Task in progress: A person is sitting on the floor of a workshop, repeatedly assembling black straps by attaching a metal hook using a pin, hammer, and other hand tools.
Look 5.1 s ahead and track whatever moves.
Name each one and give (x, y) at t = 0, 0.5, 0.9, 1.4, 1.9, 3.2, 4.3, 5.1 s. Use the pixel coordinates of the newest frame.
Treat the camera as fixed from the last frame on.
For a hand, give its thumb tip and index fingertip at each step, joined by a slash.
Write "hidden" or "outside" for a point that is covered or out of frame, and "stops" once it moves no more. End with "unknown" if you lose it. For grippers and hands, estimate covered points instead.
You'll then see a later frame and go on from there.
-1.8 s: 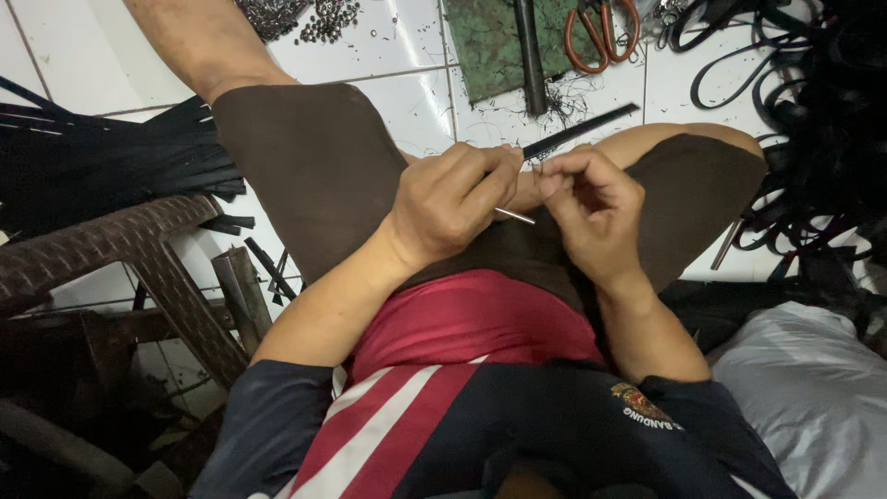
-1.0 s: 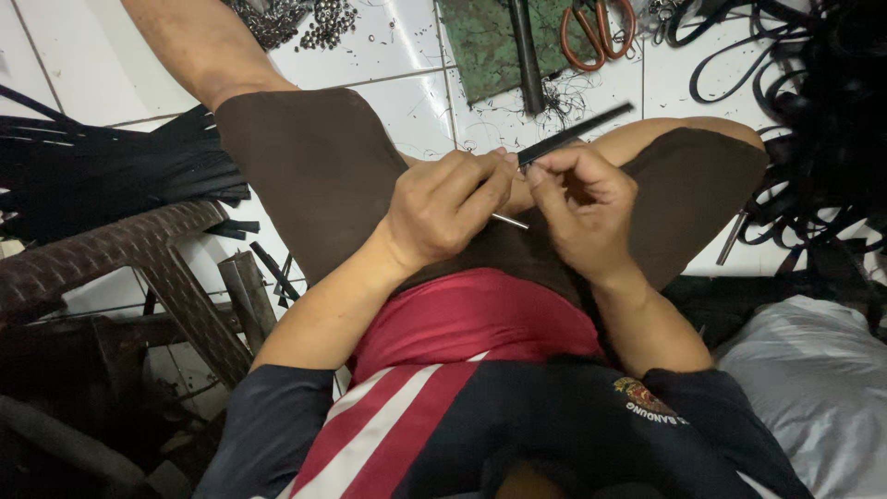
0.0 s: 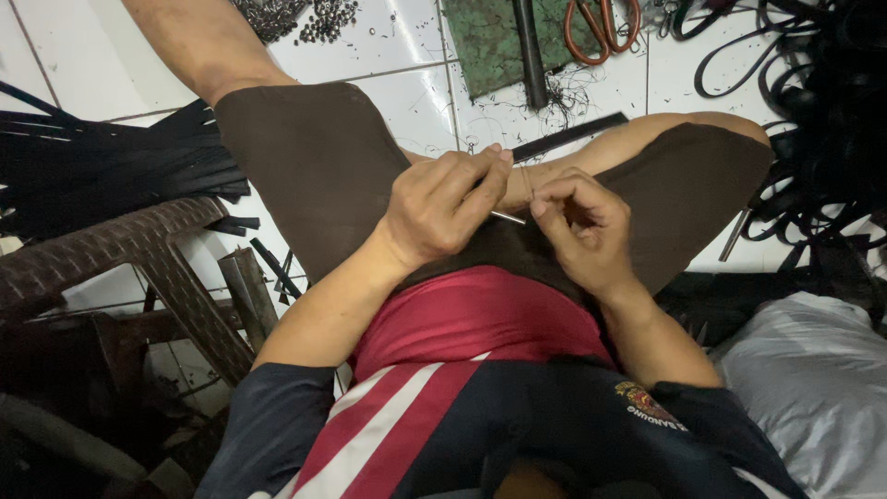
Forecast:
black strap: (520, 154) (523, 160) (527, 165) (492, 129) (466, 103) (500, 145) (458, 107) (444, 112)
thin metal pin tool: (504, 216) (508, 221) (510, 226) (476, 194) (456, 170) (483, 209) (453, 176) (425, 180)
orange-handled scissors: (599, 17) (599, 17) (599, 17) (599, 17) (599, 17) (599, 17) outside (594, 186)
left hand: (502, 160)/(505, 168) (505, 165)/(508, 172) (508, 171)/(510, 178) (475, 149)/(478, 140) (453, 124)/(453, 112) (485, 170)/(482, 160) (443, 121)/(446, 120) (433, 130)/(439, 123)
right hand: (529, 200)/(530, 199) (530, 183)/(528, 184) (536, 177)/(534, 176) (580, 84)/(571, 70) (565, 22)/(564, 15) (517, 168)/(517, 163) (579, 31)/outside (599, 227)/(583, 166)

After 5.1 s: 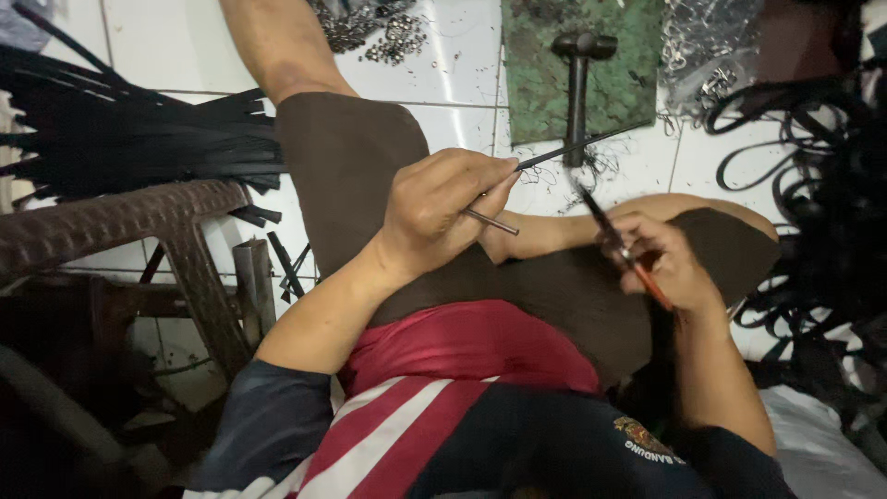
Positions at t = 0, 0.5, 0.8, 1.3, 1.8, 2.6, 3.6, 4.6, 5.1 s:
black strap: (524, 165) (533, 193) (533, 198) (547, 201) (554, 183) (549, 204) (537, 232) (537, 237) (538, 201)
thin metal pin tool: (491, 222) (492, 247) (491, 249) (495, 233) (507, 212) (506, 206) (502, 198) (503, 203) (500, 178)
orange-handled scissors: (624, 252) (622, 263) (619, 263) (616, 280) (600, 273) (701, 224) (658, 238) (654, 240) (712, 129)
left hand: (510, 179)/(516, 174) (516, 205)/(525, 196) (518, 208)/(527, 199) (534, 208)/(537, 197) (542, 190)/(549, 183) (531, 215)/(541, 211) (530, 226)/(543, 232) (513, 234)/(542, 239) (529, 204)/(531, 208)
right hand: (617, 290)/(611, 229) (640, 322)/(596, 268) (640, 319)/(592, 265) (650, 340)/(583, 275) (628, 332)/(565, 273) (681, 241)/(712, 199) (664, 267)/(662, 213) (656, 262)/(660, 214) (689, 158)/(717, 126)

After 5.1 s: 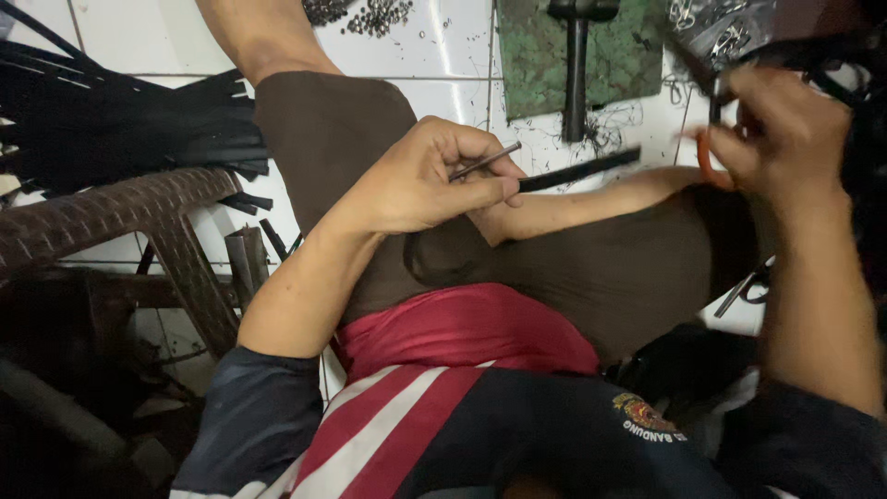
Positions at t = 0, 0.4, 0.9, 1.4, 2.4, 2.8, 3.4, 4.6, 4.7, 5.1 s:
black strap: (527, 184) (476, 166) (480, 181) (464, 198) (366, 162) (430, 103) (403, 130) (303, 135) (294, 139) (315, 143)
thin metal pin tool: (485, 161) (475, 142) (491, 162) (460, 179) (420, 137) (401, 118) hidden (219, 110) (234, 115) (262, 111)
orange-handled scissors: (718, 94) (646, 51) (646, 63) stops
left hand: (516, 188)/(519, 192) (511, 174)/(508, 156) (515, 183)/(510, 170) (495, 208)/(497, 178) (364, 116)/(349, 96) (464, 110)/(450, 81) (384, 69)/(392, 57) (176, 83)/(228, 79) (191, 85)/(241, 84) (224, 75)/(277, 83)
right hand: (692, 127)/(723, 91) (645, 83)/(652, 62) (536, 183)/(532, 149) (583, 216)/(588, 210) (495, 168)/(492, 160) (500, 169)/(502, 151) (485, 137)/(459, 167) (556, 126)/(555, 149) (531, 133)/(531, 148) (401, 180)/(418, 173)

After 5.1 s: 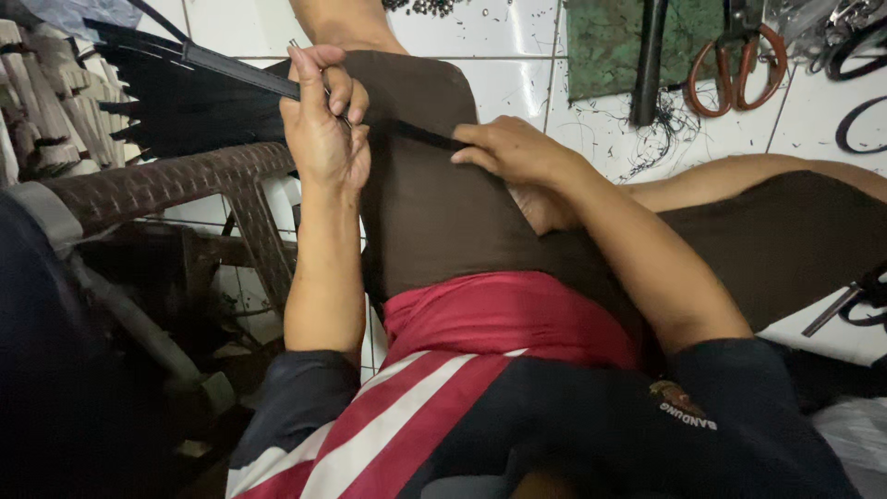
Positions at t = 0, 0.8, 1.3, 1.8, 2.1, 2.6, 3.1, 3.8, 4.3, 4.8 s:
black strap: (371, 119) (468, 144) (467, 137) (408, 86) (415, 90) (411, 81) (444, 94) (468, 127) (475, 129) (500, 112)
thin metal pin tool: (323, 86) (401, 96) (446, 102) (385, 62) (385, 65) (369, 66) (382, 81) (436, 97) (461, 102) (468, 83)
small metal hook: hidden (542, 191) hidden hidden hidden (618, 129) (601, 115) (584, 92) hidden hidden
left hand: (289, 51)/(338, 60) (478, 126)/(472, 143) (471, 105)/(464, 122) (409, 58)/(416, 73) (408, 59)/(418, 74) (397, 61)/(406, 71) (413, 80)/(417, 87) (465, 107)/(467, 114) (486, 109)/(488, 120) (484, 84)/(496, 98)
right hand: (454, 160)/(472, 154) (499, 153)/(506, 173) (548, 132)/(545, 144) (613, 130)/(611, 129) (605, 118)/(609, 130) (623, 101)/(615, 82) (614, 92)/(586, 87) (563, 112)/(559, 66) (544, 137)/(544, 153) (528, 184)/(534, 186)

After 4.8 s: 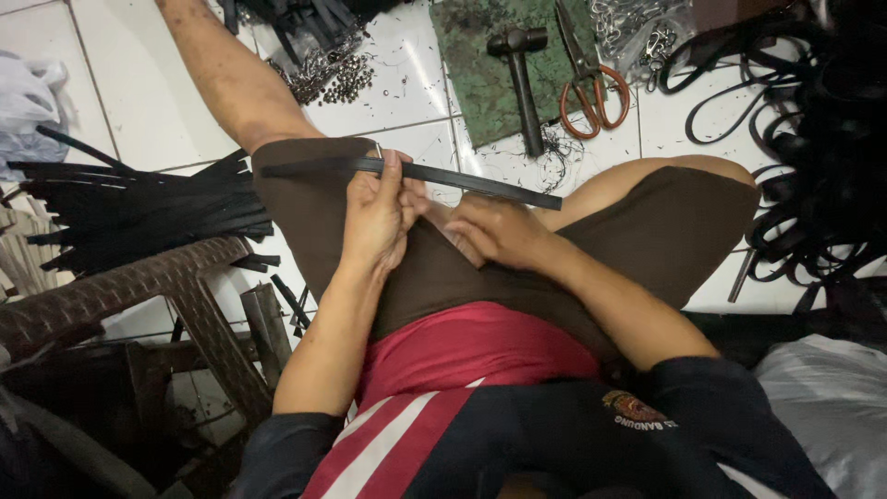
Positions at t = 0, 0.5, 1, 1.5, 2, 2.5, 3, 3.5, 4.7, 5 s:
black strap: (412, 171) (395, 164) (376, 152) (417, 149) (432, 158) (443, 171) (413, 169) (296, 256) (302, 257) (305, 262)
thin metal pin tool: (378, 152) (356, 142) (326, 127) (352, 123) (370, 138) (375, 145) hidden hidden (372, 235) (389, 251)
orange-handled scissors: (583, 72) (574, 61) (593, 72) (489, 254) (487, 252) (495, 253) (518, 234) (575, 42) (590, 47) (590, 47)
left hand: (392, 151)/(406, 160) (373, 143)/(384, 155) (350, 131)/(366, 142) (371, 120)/(398, 129) (389, 136)/(414, 144) (389, 145)/(418, 152) (363, 152)/(389, 159) (270, 243)/(285, 254) (386, 249)/(375, 231) (411, 273)/(390, 254)
right hand: (452, 226)/(459, 227) (558, 87)/(551, 71) (587, 98)/(598, 56) (538, 264)/(471, 256) (522, 255)/(463, 253) (528, 265)/(473, 256) (545, 248)/(492, 235) (574, 57)/(584, 48) (542, 82)/(539, 62) (552, 76)/(547, 51)

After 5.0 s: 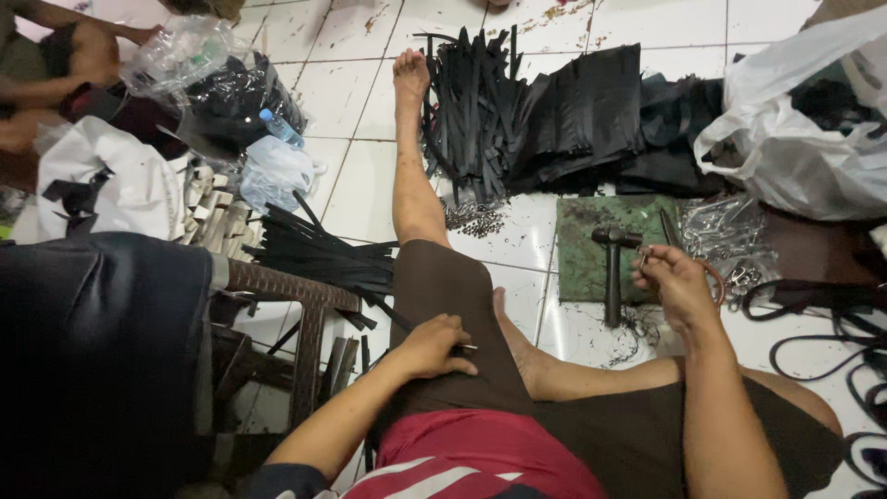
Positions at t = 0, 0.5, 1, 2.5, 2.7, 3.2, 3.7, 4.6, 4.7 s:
black strap: (402, 324) (371, 322) (320, 185) (430, 203) (400, 205) (477, 259) (440, 285) stops
thin metal pin tool: (466, 347) (382, 281) hidden hidden hidden (518, 255) (530, 271) (539, 272) (543, 271)
small metal hook: (644, 259) hidden hidden hidden hidden (557, 289) (574, 295) (563, 291) (563, 291)
left hand: (475, 372)/(465, 350) (385, 292)/(384, 283) (317, 194)/(312, 202) (430, 210)/(428, 216) (405, 201)/(406, 202) (498, 265)/(506, 254) (545, 280)/(551, 276) (550, 287)/(549, 283) (553, 285)/(552, 282)
right hand: (645, 267)/(644, 250) (647, 244)/(641, 243) (641, 245)/(640, 245) (542, 330)/(546, 333) (549, 334)/(553, 339) (560, 272)/(557, 262) (577, 276)/(571, 272) (570, 284)/(560, 277) (568, 286)/(561, 276)

